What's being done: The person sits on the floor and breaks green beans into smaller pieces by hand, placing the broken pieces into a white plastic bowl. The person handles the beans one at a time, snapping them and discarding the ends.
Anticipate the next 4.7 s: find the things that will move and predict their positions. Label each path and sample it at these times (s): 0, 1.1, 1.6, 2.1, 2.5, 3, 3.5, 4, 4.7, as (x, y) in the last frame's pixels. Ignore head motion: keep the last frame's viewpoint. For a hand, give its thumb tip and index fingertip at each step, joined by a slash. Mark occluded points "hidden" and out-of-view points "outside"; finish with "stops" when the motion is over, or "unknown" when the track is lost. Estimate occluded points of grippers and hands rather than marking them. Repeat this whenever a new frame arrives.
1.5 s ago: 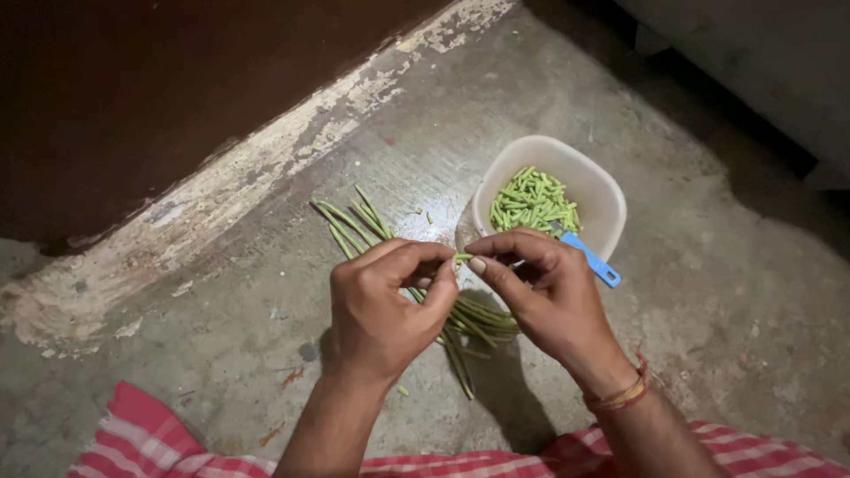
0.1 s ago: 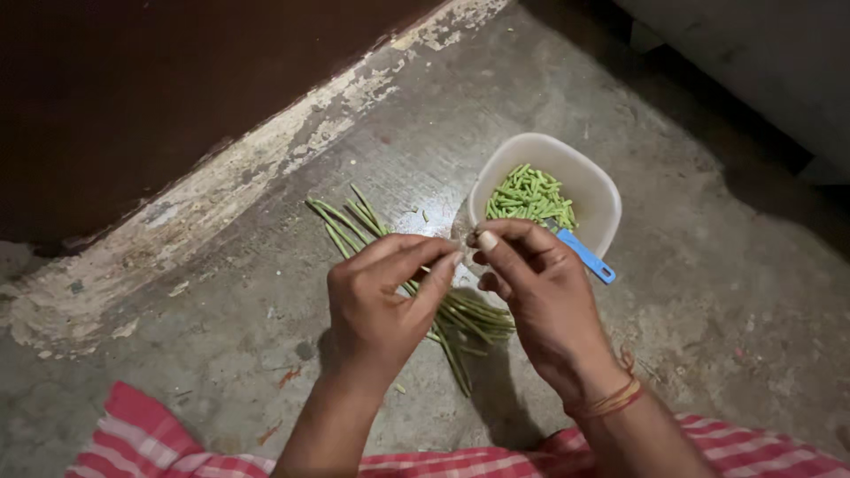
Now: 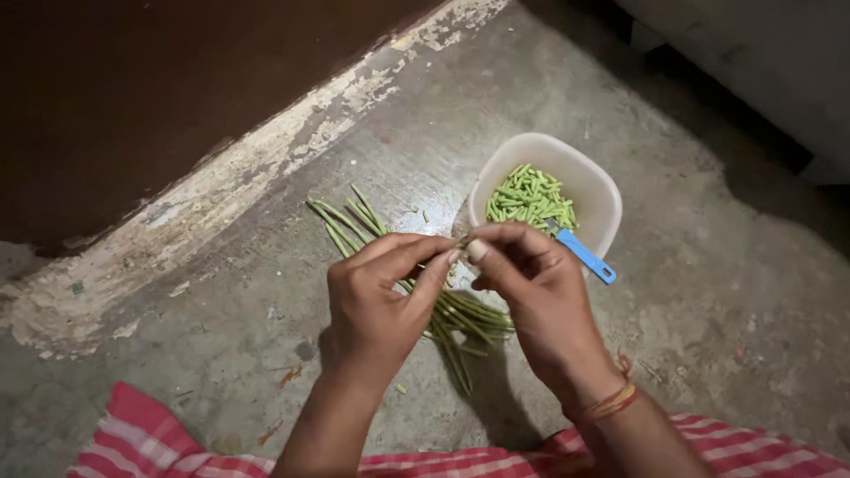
green bean: (457, 357) (457, 357) (456, 356) (447, 306) (437, 256) (441, 268) (453, 265) (456, 273) (457, 276)
left hand: (447, 253)/(448, 234) (398, 280)/(411, 262) (403, 323)/(438, 320) (422, 291)/(426, 292) (396, 257)/(394, 250) (434, 276)/(430, 254) (438, 269)/(441, 254) (442, 279)/(443, 265) (455, 282)/(450, 271)
right hand: (480, 252)/(472, 240) (555, 218)/(561, 198) (515, 230)/(511, 223) (479, 262)/(472, 249) (479, 265)/(478, 241) (479, 261)/(475, 249) (470, 272)/(464, 256) (473, 284)/(466, 266) (466, 280)/(474, 270)

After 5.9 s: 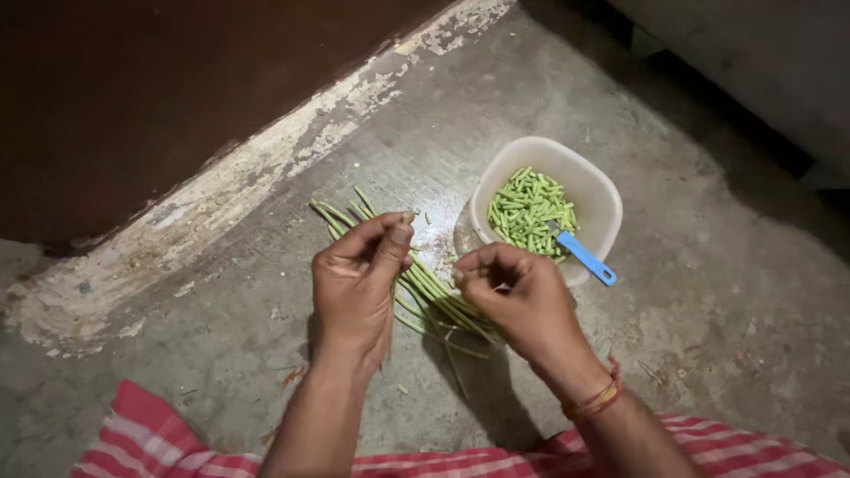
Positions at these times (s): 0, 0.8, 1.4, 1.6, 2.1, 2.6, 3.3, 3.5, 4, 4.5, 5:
green bean: (452, 272) (446, 262) (453, 264) (456, 270) (458, 262) (455, 257) (444, 247) (447, 249) (459, 252) (460, 259) (462, 262)
left hand: (404, 233)/(404, 217) (435, 266)/(434, 237) (444, 276)/(445, 266) (450, 277)/(449, 267) (448, 271)/(452, 261) (452, 268)/(453, 259) (438, 257)/(442, 246) (438, 257)/(444, 248) (450, 265)/(452, 252) stops
right hand: (467, 280)/(457, 272) (454, 279)/(446, 245) (471, 277)/(460, 259) (472, 291)/(465, 265) (473, 273)/(475, 264) (493, 237)/(484, 235) (520, 230)/(516, 210) (468, 259)/(461, 244) (469, 258)/(467, 258) (468, 265)/(468, 260) (472, 268)/(475, 267)

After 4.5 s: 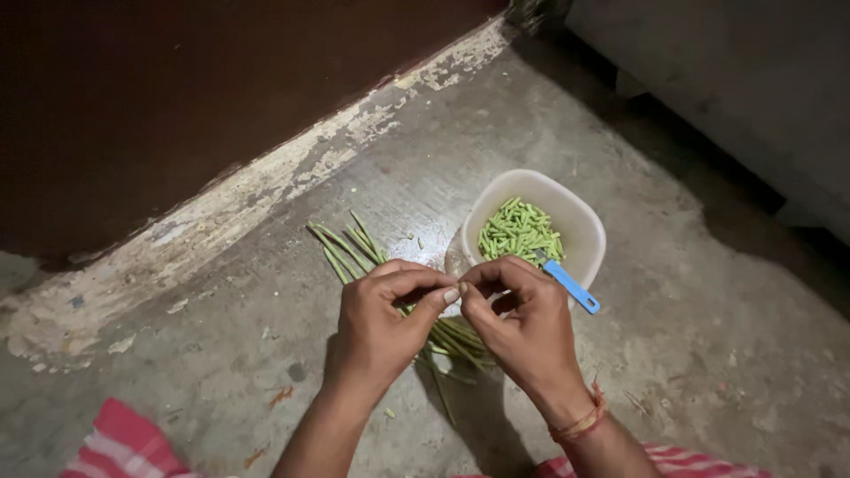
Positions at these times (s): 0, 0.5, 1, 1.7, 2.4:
left hand: (448, 292)/(447, 278) (451, 295)/(450, 281) (444, 287)/(445, 276) (445, 290)/(432, 265) (443, 298)/(439, 288)
right hand: (467, 290)/(467, 285) (471, 293)/(473, 292) (465, 293)/(459, 296) (455, 295)/(447, 271) (462, 304)/(458, 290)

